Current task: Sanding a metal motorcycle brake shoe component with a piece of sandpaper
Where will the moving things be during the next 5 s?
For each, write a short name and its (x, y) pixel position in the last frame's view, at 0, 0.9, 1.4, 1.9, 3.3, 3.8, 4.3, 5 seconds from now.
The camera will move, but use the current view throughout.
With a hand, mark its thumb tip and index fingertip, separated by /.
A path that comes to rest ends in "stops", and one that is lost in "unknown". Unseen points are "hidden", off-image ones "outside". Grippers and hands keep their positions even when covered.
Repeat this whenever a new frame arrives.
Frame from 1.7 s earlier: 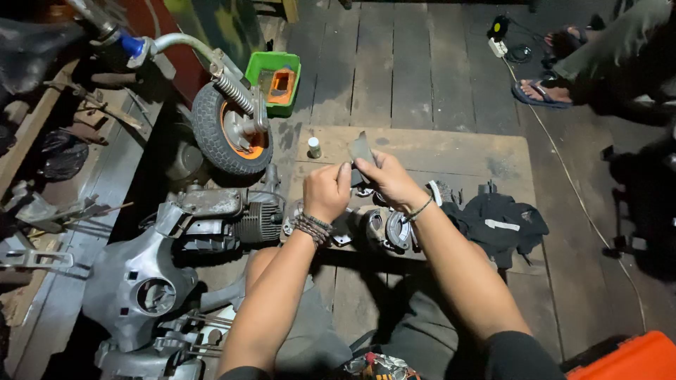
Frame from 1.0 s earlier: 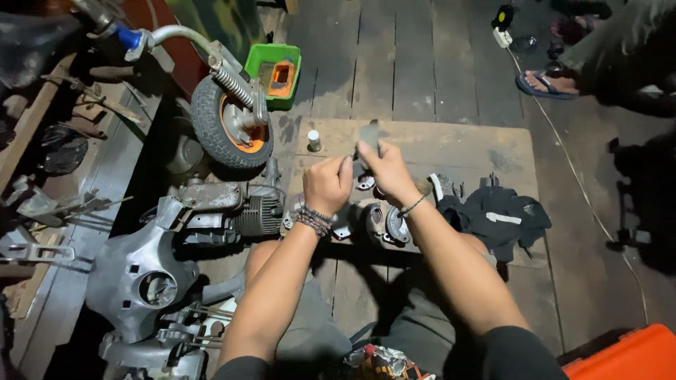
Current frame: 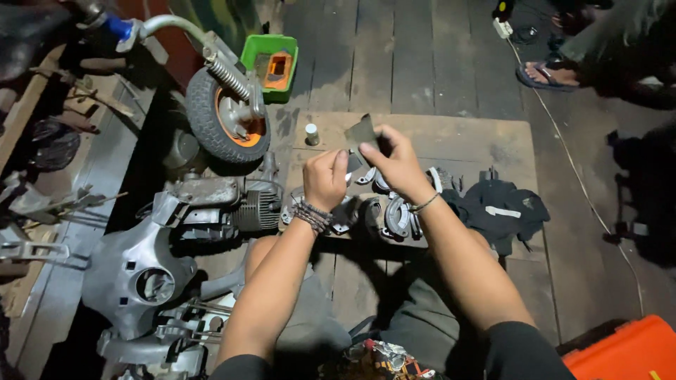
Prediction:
grey sandpaper piece: (361, 133) (356, 147) (356, 140) (356, 142) (358, 144) (357, 139) (360, 135) (358, 133)
right hand: (357, 147)/(362, 136) (360, 158)/(357, 165) (360, 151)/(358, 162) (355, 150)/(347, 150) (359, 155)/(358, 156) stops

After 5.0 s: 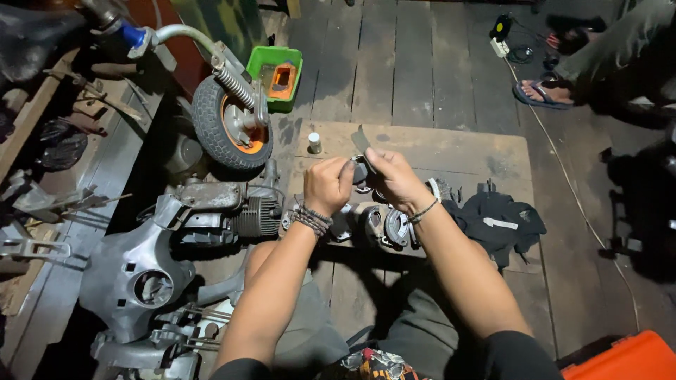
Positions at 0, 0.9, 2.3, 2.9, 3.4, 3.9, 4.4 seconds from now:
right hand: (369, 158)/(362, 167) (360, 160)/(365, 171) (361, 157)/(358, 139) (361, 157)/(360, 136) (359, 155)/(358, 143) (356, 156)/(355, 148) (362, 154)/(362, 149)

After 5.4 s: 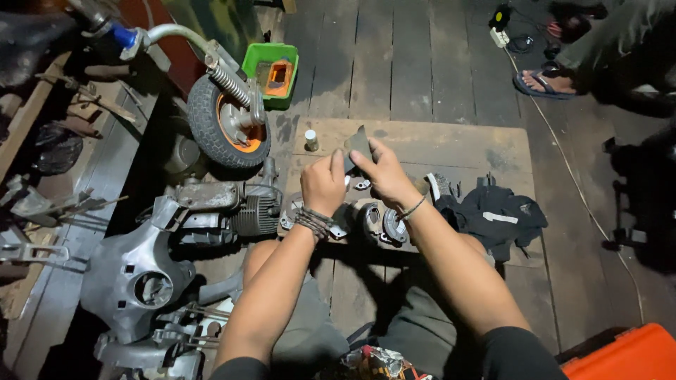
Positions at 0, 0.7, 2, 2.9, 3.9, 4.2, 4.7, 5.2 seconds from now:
grey sandpaper piece: (357, 145) (373, 139) (359, 145) stops
left hand: (338, 150)/(337, 175) (334, 149)/(335, 175) (338, 147)/(333, 180) (345, 150)/(339, 176) (348, 152)/(344, 179) (341, 149)/(338, 177) (350, 156)/(345, 174) (340, 149)/(339, 175)
right hand: (350, 151)/(351, 144) (377, 138)/(373, 130) (357, 154)/(357, 138) (358, 153)/(363, 135) (360, 147)/(360, 141) (351, 153)/(352, 145) stops

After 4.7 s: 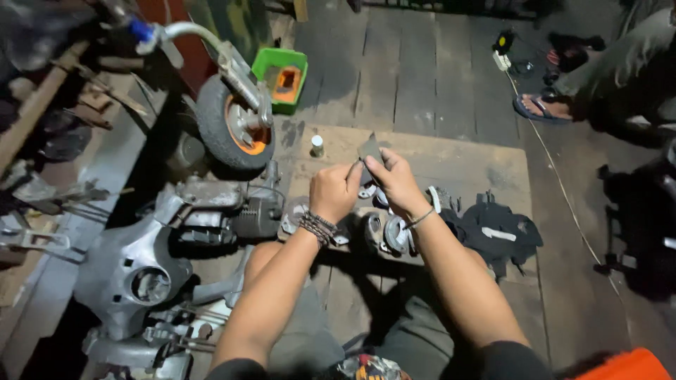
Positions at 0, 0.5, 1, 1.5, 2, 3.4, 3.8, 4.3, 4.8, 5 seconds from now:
grey sandpaper piece: (370, 151) (369, 153) (368, 153) (370, 153) (371, 151) (374, 147) (389, 149) (404, 153) (405, 146) (402, 146)
curved metal brake shoe: (364, 174) (361, 172) (361, 173) (364, 176) (367, 175) (368, 173) (358, 166) (345, 156) (365, 152) (372, 152)
left hand: (361, 164)/(354, 182) (352, 158)/(348, 182) (350, 157)/(348, 185) (361, 163)/(352, 183) (363, 165)/(352, 186) (362, 166)/(354, 184) (344, 155)/(342, 184) (340, 157)/(352, 155) (362, 153)/(368, 148) (371, 149)/(373, 141)
right hand: (365, 160)/(365, 155) (365, 160)/(364, 154) (363, 159)/(360, 151) (365, 161)/(363, 150) (366, 157)/(366, 151) (371, 154)/(368, 149) (388, 142)/(382, 141) (410, 141)/(409, 136) (418, 143)/(415, 140) (406, 141)/(401, 138)

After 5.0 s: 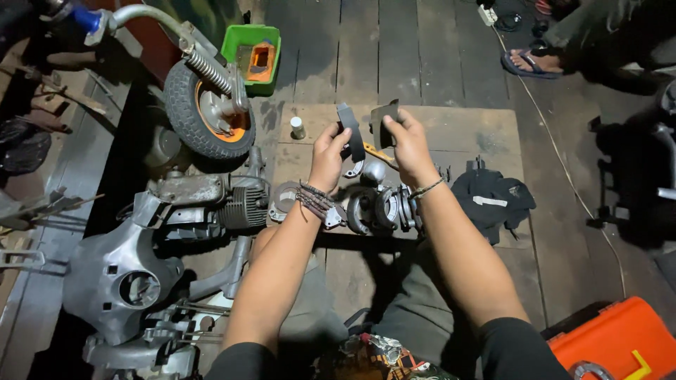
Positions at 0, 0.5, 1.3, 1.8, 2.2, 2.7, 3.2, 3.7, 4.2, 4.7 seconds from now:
grey sandpaper piece: (382, 121) (368, 126) (366, 122) (348, 128) (338, 126) (336, 127) (333, 123) (351, 122) stops
curved metal brake shoe: (352, 131) (345, 130) (355, 155) (346, 155) (339, 151) (336, 149) (324, 125) (334, 128) (344, 138) (344, 137)
left hand: (349, 128)/(352, 119) (339, 123)/(345, 121) (355, 130)/(356, 139) (335, 131)/(350, 138) (333, 139)/(347, 132) (327, 142)/(339, 139) (336, 141)/(338, 135) (338, 140)/(338, 131) (342, 150)/(340, 139) (343, 145)/(345, 136)
right hand: (385, 116)/(381, 113) (364, 123)/(360, 120) (375, 129)/(376, 98) (346, 142)/(348, 114) (343, 145)/(335, 118) (343, 145)/(334, 116) (345, 143)/(338, 112) (350, 142)/(350, 108) (356, 155)/(356, 113) (367, 156)/(357, 115)

